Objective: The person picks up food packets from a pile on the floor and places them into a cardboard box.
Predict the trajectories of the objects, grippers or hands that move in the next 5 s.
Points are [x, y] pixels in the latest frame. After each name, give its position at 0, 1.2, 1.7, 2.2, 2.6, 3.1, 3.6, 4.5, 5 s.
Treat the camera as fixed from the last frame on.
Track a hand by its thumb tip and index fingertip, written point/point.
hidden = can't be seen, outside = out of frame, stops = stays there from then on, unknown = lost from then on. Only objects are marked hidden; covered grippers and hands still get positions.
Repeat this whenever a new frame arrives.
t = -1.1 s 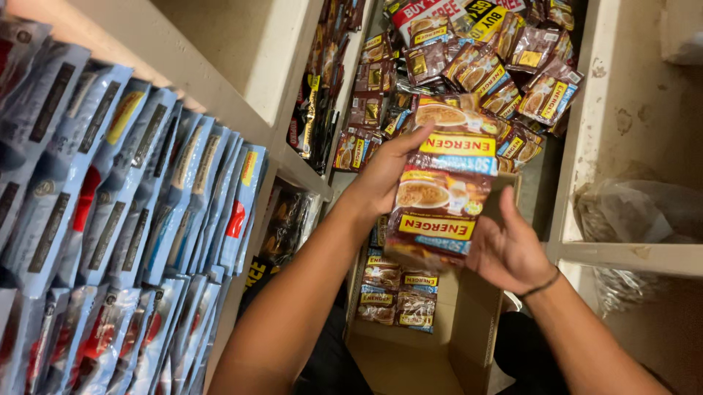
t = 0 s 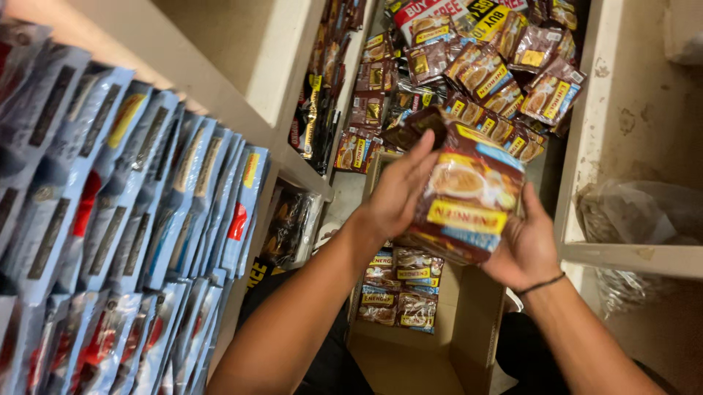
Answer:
strip of brown Energen sachets: [464, 195] [455, 170] [428, 145] [462, 165] [488, 191] [516, 174] [508, 262] [518, 199] [519, 183]
left hand: [425, 136]/[465, 148] [430, 130]/[449, 133] [393, 101]/[433, 104] [439, 142]/[449, 142] [452, 155]/[433, 133] [482, 186]/[496, 162] [496, 237]/[514, 218] [473, 185]/[490, 167] [500, 197]/[500, 167]
right hand: [530, 183]/[464, 183] [442, 259]/[429, 237] [449, 237]/[447, 223] [496, 209]/[498, 197] [513, 194]/[522, 184] [552, 181]/[581, 173] [533, 186]/[498, 199] [561, 179]/[546, 163] [546, 174]/[573, 169]

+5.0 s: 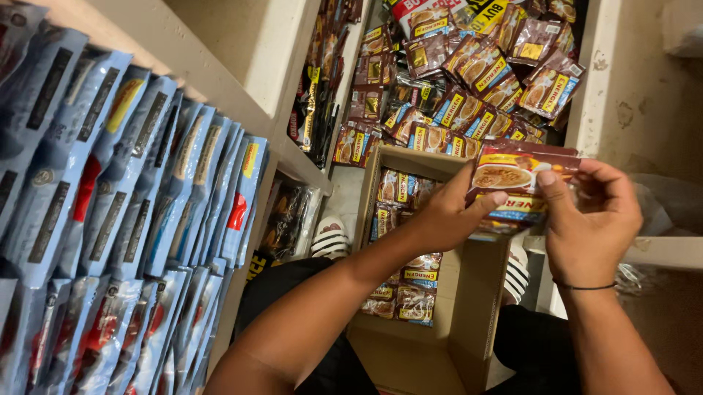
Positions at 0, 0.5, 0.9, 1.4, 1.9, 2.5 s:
strip of brown Energen sachets: [521, 184] [517, 185] [544, 183] [569, 244] [556, 222] [523, 182]
left hand: [502, 197]/[501, 169] [501, 187]/[499, 164] [459, 172]/[465, 143] [422, 187]/[434, 185] [454, 137]/[463, 131] [478, 161]/[493, 146]
right hand: [547, 176]/[573, 171] [522, 175]/[536, 161] [594, 171]/[575, 141] outside [672, 218]/[615, 195] [542, 182]/[540, 175]

